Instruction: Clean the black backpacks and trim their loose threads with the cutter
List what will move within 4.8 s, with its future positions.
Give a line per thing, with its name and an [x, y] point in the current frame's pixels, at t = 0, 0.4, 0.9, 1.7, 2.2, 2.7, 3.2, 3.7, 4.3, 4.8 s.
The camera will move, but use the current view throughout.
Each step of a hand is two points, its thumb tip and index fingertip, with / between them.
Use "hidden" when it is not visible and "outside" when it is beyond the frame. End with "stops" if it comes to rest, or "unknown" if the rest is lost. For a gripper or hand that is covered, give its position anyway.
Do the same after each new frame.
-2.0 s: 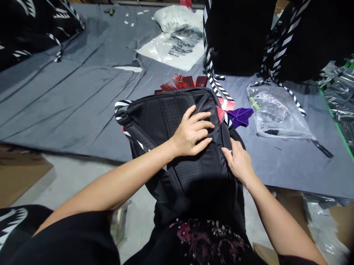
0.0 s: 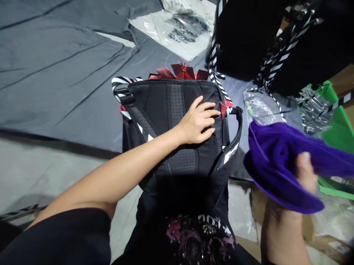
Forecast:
black backpack with striped straps: [176, 138] [175, 135] [174, 135] [174, 134] [174, 135] [173, 134] [173, 135] [172, 133] stops
purple cloth: [288, 162] [275, 137] [223, 130] [238, 133] [236, 119] [225, 123] [224, 130] [225, 120] [224, 123] [225, 126]
right hand: [297, 153]/[291, 143] [287, 124]/[272, 114] [212, 145]/[210, 132] [231, 130]/[234, 126] [225, 119]/[230, 116] [221, 134]/[219, 135] [221, 135]/[219, 135] [220, 131]/[220, 130] stops

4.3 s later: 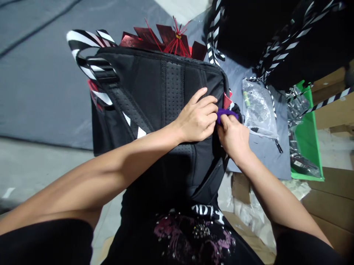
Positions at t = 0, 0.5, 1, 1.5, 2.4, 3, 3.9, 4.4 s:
purple cloth: [227, 116] [227, 119] [227, 111] [231, 129] [225, 116] [228, 134] [221, 124] [222, 122]
left hand: [216, 122]/[215, 121] [216, 123]/[215, 122] [216, 124]/[217, 121] [216, 123]/[216, 121] [217, 115]/[217, 116] [224, 118]/[243, 85] [222, 110]/[234, 84] [225, 112]/[239, 86]
right hand: [222, 124]/[220, 123] [221, 124]/[219, 125] [223, 123]/[220, 122] [227, 132]/[222, 131] [222, 127]/[218, 125] [229, 133]/[223, 130] [221, 128]/[216, 121] [221, 126]/[215, 122]

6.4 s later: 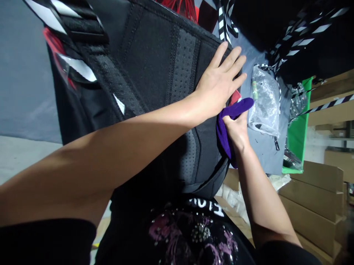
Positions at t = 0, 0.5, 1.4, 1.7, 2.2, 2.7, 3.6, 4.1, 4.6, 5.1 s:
black backpack with striped straps: [158, 109] [158, 111] [162, 108] [162, 107] [161, 106] [162, 108] [163, 113] [167, 115] [179, 124] [177, 127]
purple cloth: [228, 124] [229, 129] [229, 131] [230, 130] [227, 130] [228, 130] [249, 135] [274, 136] [275, 140] [254, 121]
left hand: [235, 108]/[250, 79] [239, 110]/[251, 82] [227, 101]/[245, 80] [227, 101]/[245, 80] [232, 104]/[252, 85] [233, 103]/[252, 85] [228, 108]/[250, 84] [235, 107]/[249, 82] [236, 114]/[228, 105] [235, 115]/[225, 111]
right hand: [223, 116]/[233, 106] [222, 116]/[231, 103] [223, 119]/[228, 104] [224, 118]/[230, 102] [222, 119]/[229, 102] [222, 117]/[229, 101] [259, 121]/[260, 123] [295, 120]/[296, 124] [296, 131]/[293, 130] [254, 122]/[251, 117]

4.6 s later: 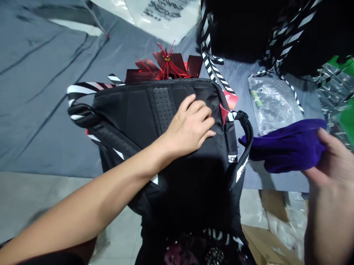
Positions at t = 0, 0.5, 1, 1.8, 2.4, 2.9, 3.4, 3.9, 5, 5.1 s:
purple cloth: [289, 146] [242, 133] [237, 128] [229, 127] [224, 127] [243, 127] [232, 125] hidden [240, 122] [241, 122]
left hand: [220, 131]/[213, 123] [222, 131]/[212, 130] [215, 133]/[208, 136] [216, 132]/[210, 136] [216, 131]/[208, 135] [214, 132]/[207, 134] [214, 131]/[208, 134] [214, 132]/[208, 134] [215, 132]/[211, 133] [217, 139]/[214, 135]
right hand: [314, 130]/[308, 129] [240, 135]/[240, 129] [231, 137]/[231, 128] unknown

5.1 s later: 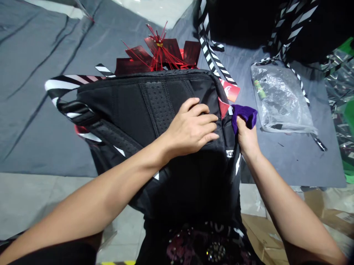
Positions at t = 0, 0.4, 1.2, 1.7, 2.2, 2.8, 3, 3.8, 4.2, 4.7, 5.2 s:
black backpack with striped straps: [163, 149] [162, 148] [162, 148] [162, 148] [162, 145] [159, 141] [158, 140] stops
purple cloth: [244, 116] [243, 114] [243, 114] [245, 115] [236, 114] stops
left hand: [218, 135]/[214, 130] [214, 140]/[213, 137] [214, 139]/[216, 136] [214, 126]/[220, 117] [224, 116]/[226, 86] stops
right hand: [236, 114]/[234, 112] [237, 114]/[235, 117] [237, 114]/[235, 116] [238, 116]/[240, 113] [240, 139]/[237, 121] [226, 139]/[219, 133] [224, 139]/[219, 131] [226, 139]/[218, 131] [229, 141]/[217, 131] [228, 145]/[215, 131] [227, 145]/[215, 131]

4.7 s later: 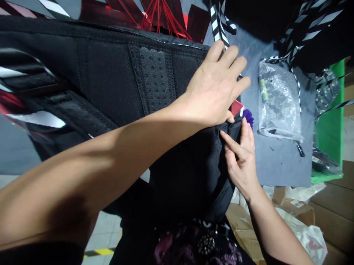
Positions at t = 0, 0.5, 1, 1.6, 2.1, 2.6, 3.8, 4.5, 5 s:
black backpack with striped straps: [145, 132] [145, 132] [144, 131] [146, 131] [147, 130] [146, 131] [145, 131] [149, 135] [153, 149]
left hand: [232, 115]/[240, 81] [232, 114]/[241, 81] [235, 112]/[240, 81] [233, 113]/[240, 81] [233, 114]/[239, 81] [234, 113]/[241, 81] [232, 114]/[240, 81] [235, 114]/[244, 82] [231, 126]/[250, 90]
right hand: [230, 148]/[219, 132] [229, 148]/[220, 132] [229, 147]/[219, 130] [228, 147]/[218, 130] [227, 147]/[218, 129] [230, 137]/[246, 120] [227, 133]/[237, 114] [252, 135]/[253, 119] [242, 143]/[238, 140]

